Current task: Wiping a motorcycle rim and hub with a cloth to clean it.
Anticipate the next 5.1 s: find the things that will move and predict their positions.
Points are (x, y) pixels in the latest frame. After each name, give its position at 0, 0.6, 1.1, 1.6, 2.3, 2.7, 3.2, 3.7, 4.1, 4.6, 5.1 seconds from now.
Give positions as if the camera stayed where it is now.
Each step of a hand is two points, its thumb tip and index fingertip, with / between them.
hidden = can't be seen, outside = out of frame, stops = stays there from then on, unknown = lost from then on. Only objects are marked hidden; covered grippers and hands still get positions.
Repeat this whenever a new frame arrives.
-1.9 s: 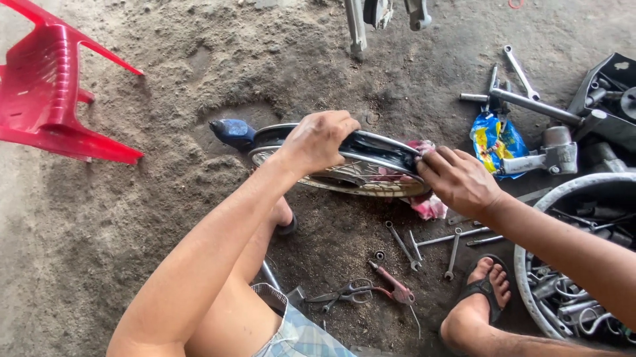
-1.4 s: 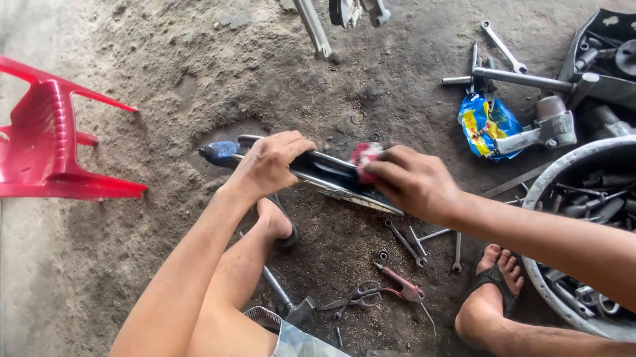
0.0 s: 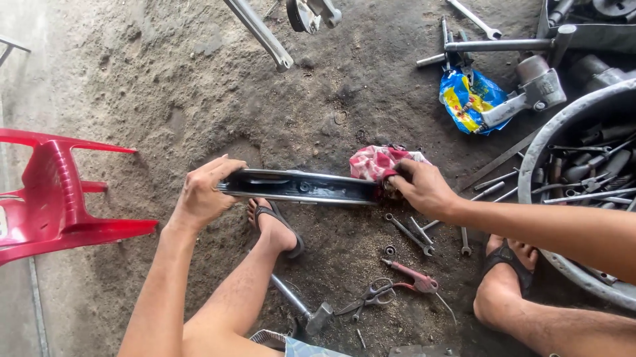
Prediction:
spoked motorcycle wheel rim: (301, 185) (297, 190) (304, 195) (301, 198) (302, 197) (304, 194) (301, 187) (296, 186) (291, 186) (288, 188) (284, 190)
left hand: (246, 193)/(242, 169) (267, 195)/(264, 169) (274, 201)/(273, 177) (275, 204)/(272, 185) (278, 202)/(277, 178) (281, 199)/(280, 174) (321, 195)/(313, 167) (322, 188)/(314, 172) (325, 183)/(313, 170) (324, 189)/(317, 171) (330, 189)/(320, 174)
right hand: (389, 185)/(389, 180) (339, 195)/(323, 190) (390, 205)/(386, 203) (334, 198)/(334, 195) (324, 191)/(338, 209) (327, 189)/(343, 209) (322, 176)/(332, 195) (324, 174)/(335, 192) (325, 170)/(339, 188) (327, 173)/(341, 192) (341, 174)/(349, 193)

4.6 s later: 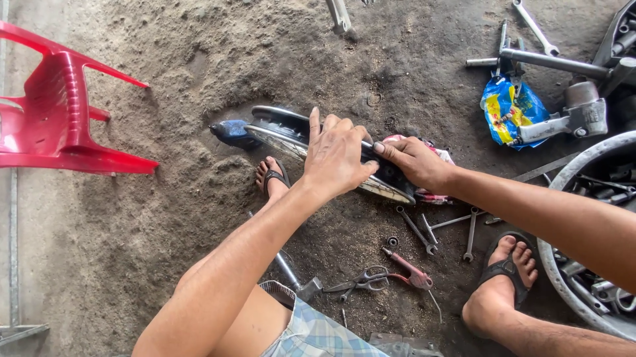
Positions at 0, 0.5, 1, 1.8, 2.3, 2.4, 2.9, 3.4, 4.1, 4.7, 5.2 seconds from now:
spoked motorcycle wheel rim: (331, 155) (324, 156) (318, 154) (317, 153) (316, 152) (315, 153) (313, 150) (332, 153) stops
red and white checkered cloth: (433, 159) (433, 159) (433, 159) (433, 159) (433, 159) (433, 159) (433, 159) (433, 159) (433, 159) (411, 159) (416, 161)
small black valve stem: hidden hidden hidden hidden hidden hidden (425, 166) (414, 178) (417, 150) (422, 96) (427, 54)
left hand: (371, 163)/(366, 144) (376, 165)/(368, 148) (372, 163)/(366, 143) (370, 158)/(365, 143) (367, 159)/(367, 143) (365, 160)/(367, 145) (348, 151)/(355, 146) (351, 168)/(354, 148) (335, 168)/(358, 110) (331, 171)/(357, 116) (332, 171)/(358, 118)
right hand: (374, 148)/(380, 172) (388, 152)/(388, 175) (393, 178)/(380, 170) (381, 183)/(394, 170) (393, 172)/(401, 178) (389, 182)/(401, 174) (427, 171)/(444, 182) (418, 182)/(425, 181) (421, 157)/(421, 148) (422, 184)/(411, 166) (419, 179)/(418, 180)

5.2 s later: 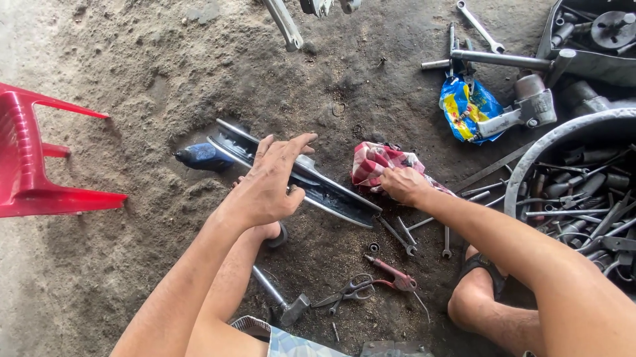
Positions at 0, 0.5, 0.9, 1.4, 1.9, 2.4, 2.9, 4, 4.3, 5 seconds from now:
red and white checkered cloth: (386, 166) (391, 173) (398, 172) (391, 178) (363, 243) (340, 200) (363, 238) (404, 202) (384, 195) (395, 201)
left hand: (294, 193)/(313, 137) (294, 192)/(314, 135) (294, 192)/(313, 135) (295, 206)/(319, 144) (300, 205)/(314, 147) (304, 204)/(313, 169) (299, 198)/(307, 163) (297, 194)/(308, 158) (296, 198)/(308, 163) (292, 203)/(307, 164)
right hand: (390, 183)/(390, 184) (406, 170)/(405, 169) (419, 163)/(424, 145) (387, 172)/(390, 166) (332, 198)/(329, 195) (349, 214)/(334, 204) (356, 204)/(354, 198) (312, 202)/(305, 184) (325, 212)/(318, 199) (370, 246)/(370, 238)

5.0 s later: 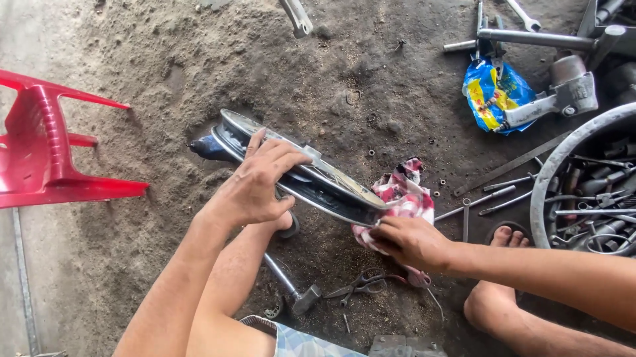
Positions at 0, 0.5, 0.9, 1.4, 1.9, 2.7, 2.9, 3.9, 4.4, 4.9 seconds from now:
spoked motorcycle wheel rim: (301, 172) (293, 171) (293, 171) (283, 152) (278, 160) (265, 161) (266, 162) (276, 163) (273, 169) (265, 166)
red and white checkered cloth: (399, 201) (403, 204) (393, 203) (407, 205) (388, 215) (382, 205) (385, 205) (376, 204) (375, 208) (373, 173)
left hand: (292, 200)/(307, 161) (310, 199)/(316, 170) (307, 209)/(317, 171) (313, 194)/(334, 177) (275, 179)/(293, 156) (245, 181)/(253, 152) (248, 173)/(258, 151) (247, 175)/(256, 133) (230, 179)/(230, 143) (234, 174)/(234, 142)
right hand: (375, 244)/(376, 236) (311, 214)/(315, 204) (351, 237)/(348, 219) (327, 217)/(325, 201) (358, 212)/(360, 202) (309, 203)/(310, 188) (324, 208)/(329, 192) (350, 195)/(356, 182) (376, 169)/(378, 159) (303, 191)/(298, 181)

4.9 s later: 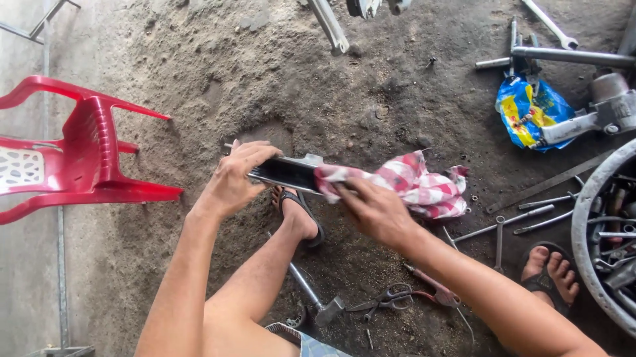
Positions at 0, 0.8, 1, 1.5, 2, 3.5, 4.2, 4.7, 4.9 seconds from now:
spoked motorcycle wheel rim: (306, 176) (308, 173) (308, 175) (314, 166) (313, 178) (321, 177) (333, 174) (324, 178) (328, 171)
red and white checkered cloth: (412, 186) (418, 184) (420, 188) (410, 188) (404, 164) (412, 196) (392, 169) (420, 205) (429, 211)
left hand: (277, 182)/(279, 152) (284, 181)/(284, 149) (287, 180)/(286, 149) (254, 170)/(260, 133) (288, 176)/(296, 154) (283, 178)/(296, 146) (324, 185)/(343, 130) (291, 187)/(289, 158) (283, 182)/(278, 153)
right hand: (342, 201)/(337, 192) (359, 200)/(364, 169) (366, 209)/(381, 175) (376, 188)/(401, 177) (354, 185)/(363, 163) (396, 197)/(408, 176) (370, 194)/(386, 170) (393, 208)/(411, 189) (407, 195)/(424, 179)

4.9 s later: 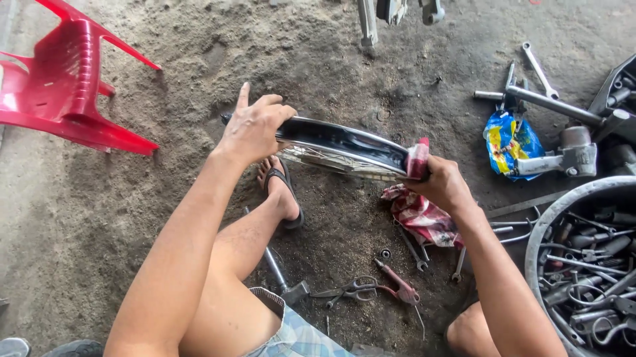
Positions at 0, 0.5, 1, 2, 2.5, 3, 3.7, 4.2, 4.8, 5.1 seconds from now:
spoked motorcycle wheel rim: (336, 148) (338, 149) (340, 150) (333, 143) (336, 145) (327, 146) (331, 144) (334, 136) (384, 168) (377, 174)
red and white checkered cloth: (419, 203) (421, 175) (426, 204) (433, 205) (439, 163) (446, 184) (430, 196) (520, 124) (572, 119) (555, 140)
left hand: (290, 149)/(293, 118) (318, 155)/(325, 121) (304, 154)/(306, 119) (365, 142)/(375, 126) (332, 128)/(323, 102) (344, 150)/(354, 120) (318, 140)/(315, 108) (333, 112)/(323, 97) (388, 192)/(392, 189) (369, 232)/(399, 217)
right hand: (402, 186)/(421, 174) (381, 180)/(405, 160) (412, 186)/(431, 178) (402, 180)/(416, 170) (392, 155)/(400, 153) (404, 164)/(412, 170) (432, 195)/(433, 190) (573, 39)/(578, 19) outside/(634, 61) (583, 123)/(580, 105)

